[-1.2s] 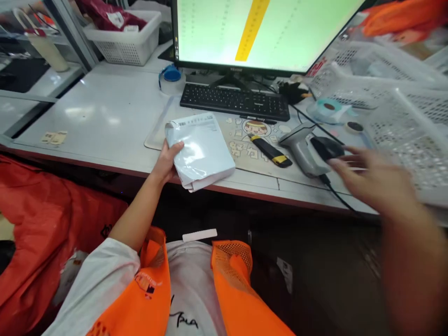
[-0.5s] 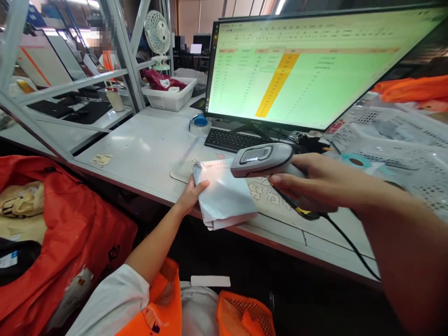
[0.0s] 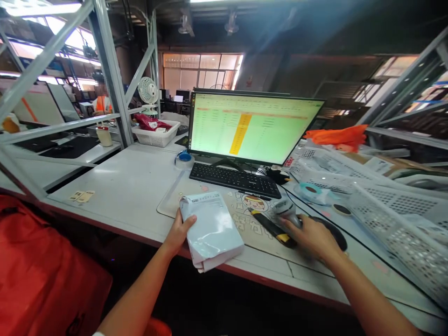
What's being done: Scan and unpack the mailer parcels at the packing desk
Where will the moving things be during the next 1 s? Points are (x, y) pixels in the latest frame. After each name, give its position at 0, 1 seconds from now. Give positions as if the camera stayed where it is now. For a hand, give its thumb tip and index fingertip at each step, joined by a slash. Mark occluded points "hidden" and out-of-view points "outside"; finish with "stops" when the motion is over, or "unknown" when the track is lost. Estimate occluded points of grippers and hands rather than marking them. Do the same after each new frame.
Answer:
gray barcode scanner: (266, 207) (297, 215)

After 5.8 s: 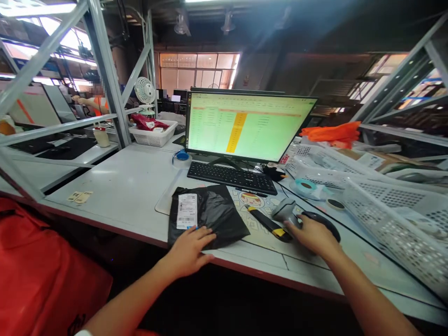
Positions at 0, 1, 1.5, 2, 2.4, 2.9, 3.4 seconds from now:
black poly mailer: (207, 217) (187, 208) (205, 205) (188, 212) (192, 216) (192, 212) (194, 248)
black and yellow utility knife: (268, 224) (268, 224) (278, 203) (253, 195) (247, 214) (266, 229) (266, 229)
white printed pouch: hidden hidden hidden hidden hidden (189, 211) (202, 241)
left hand: (214, 256)/(218, 235) (195, 228)/(198, 226) (172, 196)/(175, 197) (165, 198)/(168, 194) (183, 208)/(181, 197) (183, 200)/(183, 199) (156, 185)/(157, 182)

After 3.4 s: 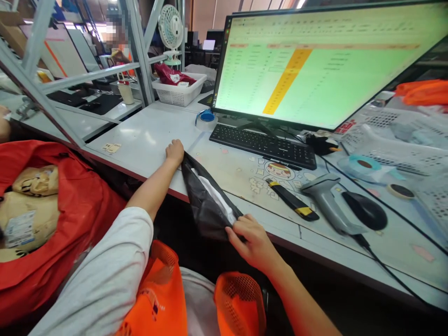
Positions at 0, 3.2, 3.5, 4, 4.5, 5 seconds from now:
white printed pouch: (216, 199) (224, 181) (225, 180) (232, 184) (238, 191) (222, 198)
left hand: (177, 145)/(178, 142) (229, 224)/(235, 210) (234, 215)/(238, 215) (217, 197)/(219, 196) (214, 204)/(212, 207) (218, 217)/(217, 224)

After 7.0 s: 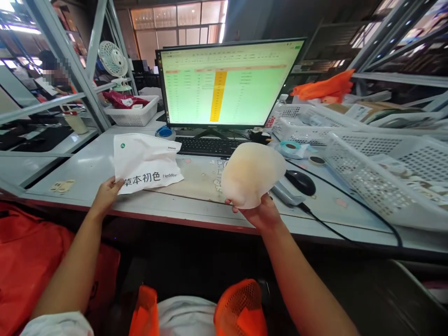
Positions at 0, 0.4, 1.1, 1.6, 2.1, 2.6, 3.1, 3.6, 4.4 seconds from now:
white printed pouch: (147, 162) (135, 159) (159, 173) stops
beige silicone bra pads: (252, 174) (239, 175) (218, 205) (205, 213) (206, 223) (203, 240) (241, 204) (207, 214) (198, 219)
left hand: (126, 179)/(126, 180) (113, 178)/(112, 182) (127, 182)/(117, 174) (193, 195)/(190, 193) (188, 205)/(188, 210) (199, 209)/(194, 207) (188, 210)/(191, 199) (175, 206)/(207, 204) (187, 218)/(208, 211)
right hand: (254, 180)/(232, 175) (267, 173)/(223, 175) (225, 191)/(226, 200) (215, 195)/(221, 212) (215, 198)/(223, 213) (220, 224)/(213, 217) (257, 210)/(250, 194) (228, 227)/(231, 206) (198, 262)/(194, 258)

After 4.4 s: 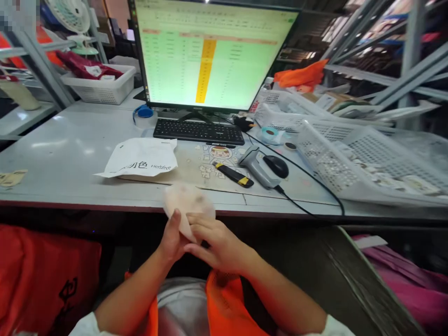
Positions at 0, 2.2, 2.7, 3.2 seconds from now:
gray barcode scanner: (258, 168) (15, 151) (158, 142) (297, 134)
white printed pouch: (140, 159) (140, 159) (140, 159) (332, 263)
beige silicone bra pads: (189, 209) hidden hidden (168, 253)
right hand: (191, 255)/(186, 250) (16, 163)/(23, 160) unknown

